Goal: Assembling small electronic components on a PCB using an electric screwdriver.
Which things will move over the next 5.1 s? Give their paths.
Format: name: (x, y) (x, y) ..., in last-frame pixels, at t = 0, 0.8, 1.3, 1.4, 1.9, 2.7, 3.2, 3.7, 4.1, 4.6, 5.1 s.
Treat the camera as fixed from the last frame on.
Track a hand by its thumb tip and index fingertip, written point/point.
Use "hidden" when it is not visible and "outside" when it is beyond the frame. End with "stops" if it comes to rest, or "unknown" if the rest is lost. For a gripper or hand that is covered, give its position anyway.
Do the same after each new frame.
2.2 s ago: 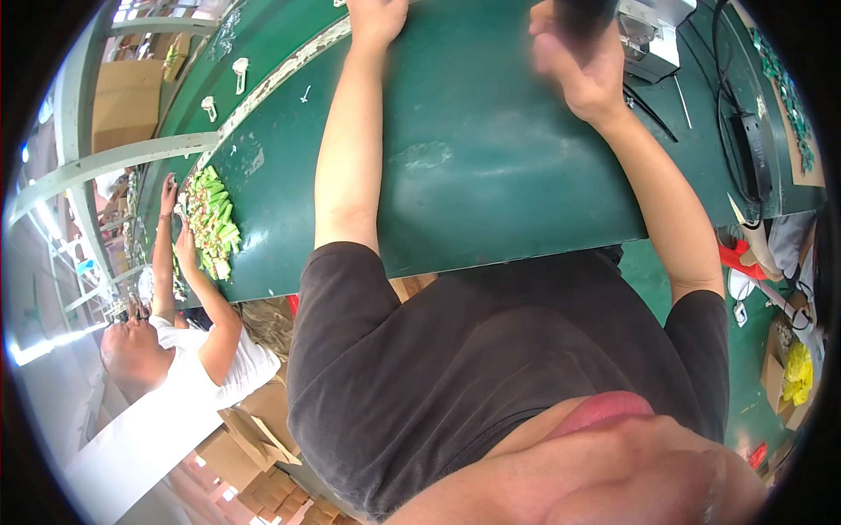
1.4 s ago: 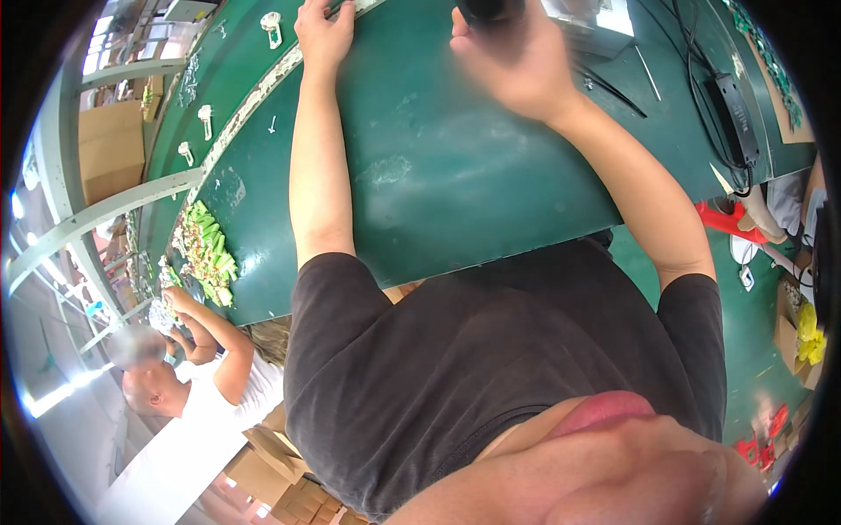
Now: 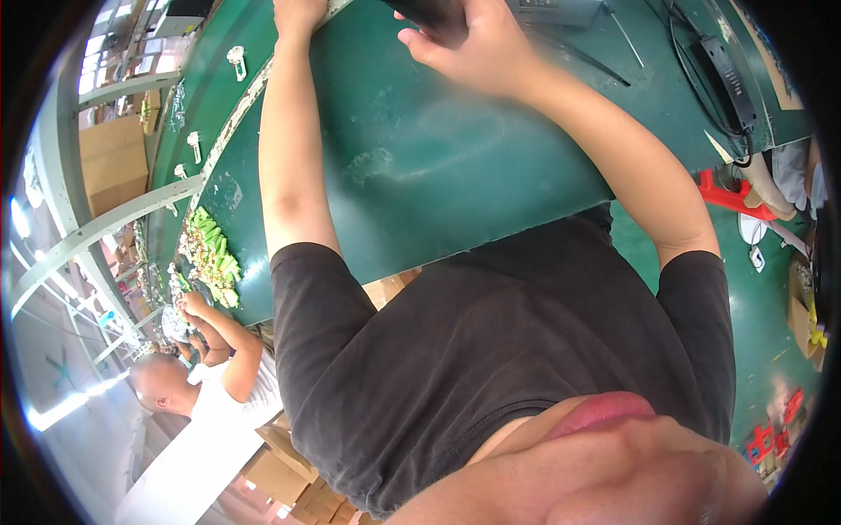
black electric screwdriver: (431, 13) (471, 9) (506, 8) (505, 6) hidden hidden hidden hidden hidden hidden (483, 48)
green PCB in white housing: hidden (425, 64) (450, 84) (459, 90) (466, 93) (468, 93) (468, 93) (467, 96) (453, 94) (453, 94) (416, 66)
left hand: outside (466, 68)/(455, 52) (484, 98)/(474, 80) (486, 106)/(478, 88) (486, 107)/(484, 88) (486, 105)/(479, 91) (487, 108)/(481, 89) (487, 104)/(483, 82) (481, 94)/(484, 67) (478, 94)/(482, 71) (435, 68)/(440, 41)

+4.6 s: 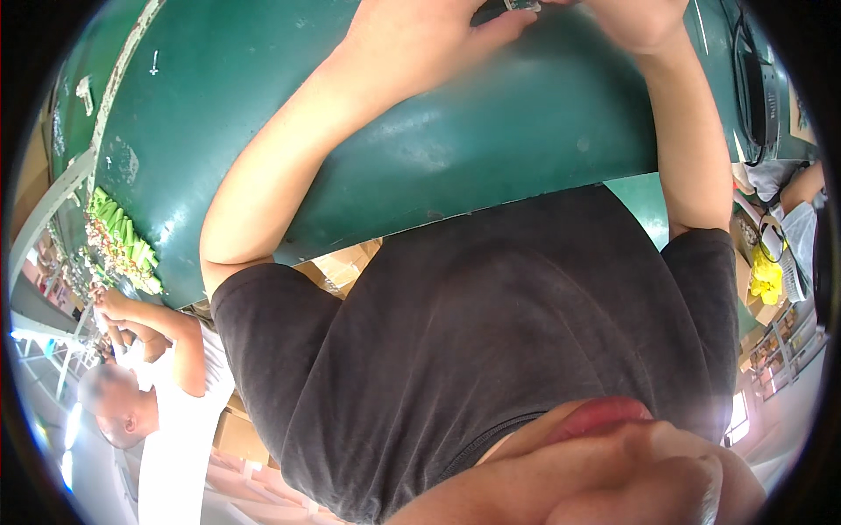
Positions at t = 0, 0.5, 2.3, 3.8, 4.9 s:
black electric screwdriver: hidden outside outside hidden (787, 114)
green PCB in white housing: (522, 5) outside hidden hidden hidden
left hand: (512, 7)/outside outside (541, 20)/outside unknown

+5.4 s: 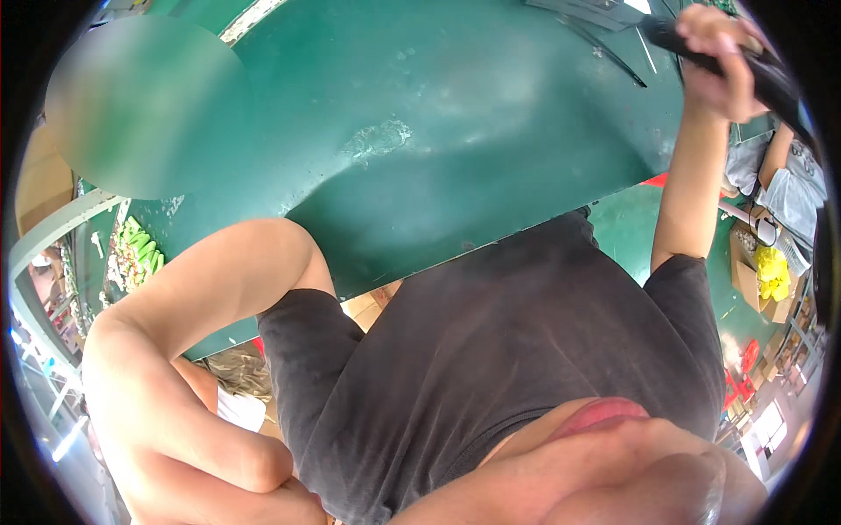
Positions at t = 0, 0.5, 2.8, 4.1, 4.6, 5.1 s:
black electric screwdriver: (736, 63) (740, 62) (688, 40) outside outside (585, 8)
left hand: (314, 509)/(299, 524) (294, 521)/outside (331, 481)/(257, 493) (352, 481)/outside (309, 466)/(300, 486) (340, 506)/(289, 510)

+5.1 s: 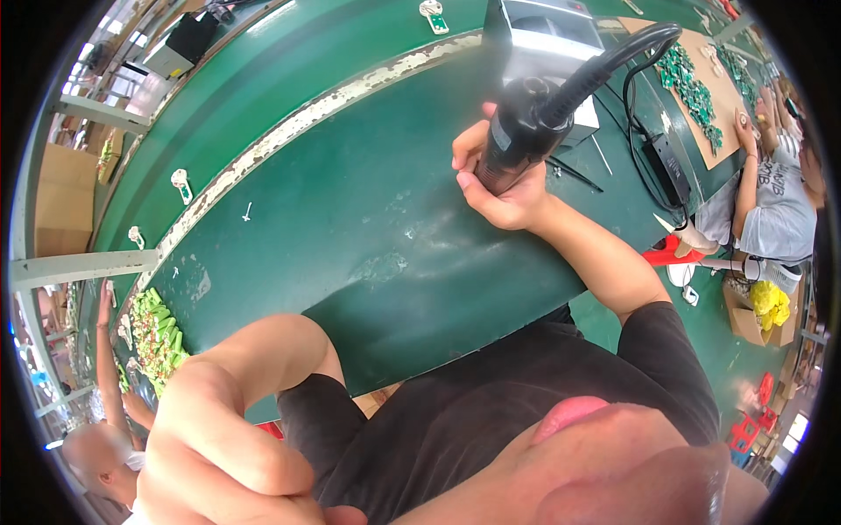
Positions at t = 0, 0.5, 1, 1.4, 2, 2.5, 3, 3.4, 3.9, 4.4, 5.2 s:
black electric screwdriver: (522, 134) (532, 138) (538, 133) (536, 114) (668, 110) (596, 109) (554, 127) (553, 123) hidden hidden (492, 154)
green PCB in white housing: (432, 16) (432, 16) (432, 16) (432, 16) (482, 110) (478, 158) (468, 165) (469, 174) (457, 169) (454, 180) (451, 184)
left hand: (346, 498)/(300, 506) outside/(321, 516) (369, 133)/(331, 125) (395, 41)/outside (458, 149)/(445, 115) (491, 210)/(493, 184) (500, 208)/(495, 182) (494, 208)/(495, 183) (494, 195)/(489, 167) (488, 191)/(485, 166) (485, 191)/(484, 164)
right hand: (463, 177)/(488, 95) (468, 178)/(482, 103) (467, 181)/(484, 104) (472, 164)/(492, 90) (637, 84)/(665, 42) (579, 87)/(588, 21) (523, 116)/(551, 47) (494, 121)/(513, 58) unknown

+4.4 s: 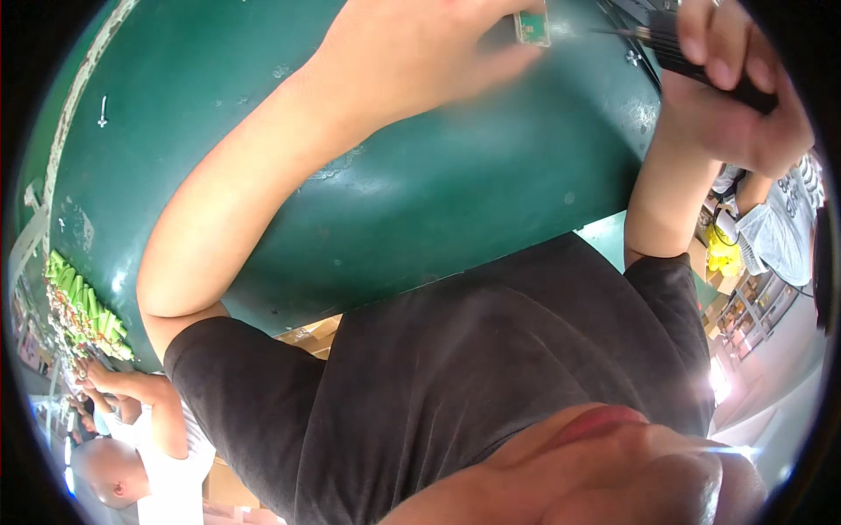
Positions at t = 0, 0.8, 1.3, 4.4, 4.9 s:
black electric screwdriver: hidden (693, 42) (752, 82) hidden hidden
green PCB in white housing: (531, 24) (489, 26) (545, 4) (553, 59) (560, 70)
left hand: (521, 41)/(537, 3) (516, 39)/outside (527, 44)/outside (520, 61)/(540, 47) (525, 77)/(546, 63)

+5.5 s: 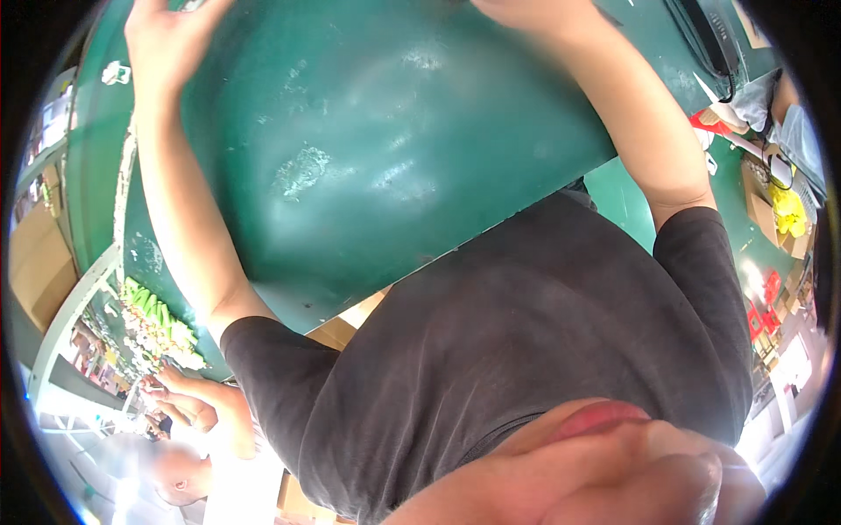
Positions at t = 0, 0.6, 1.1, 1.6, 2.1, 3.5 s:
left hand: outside outside outside outside/(165, 10) outside outside

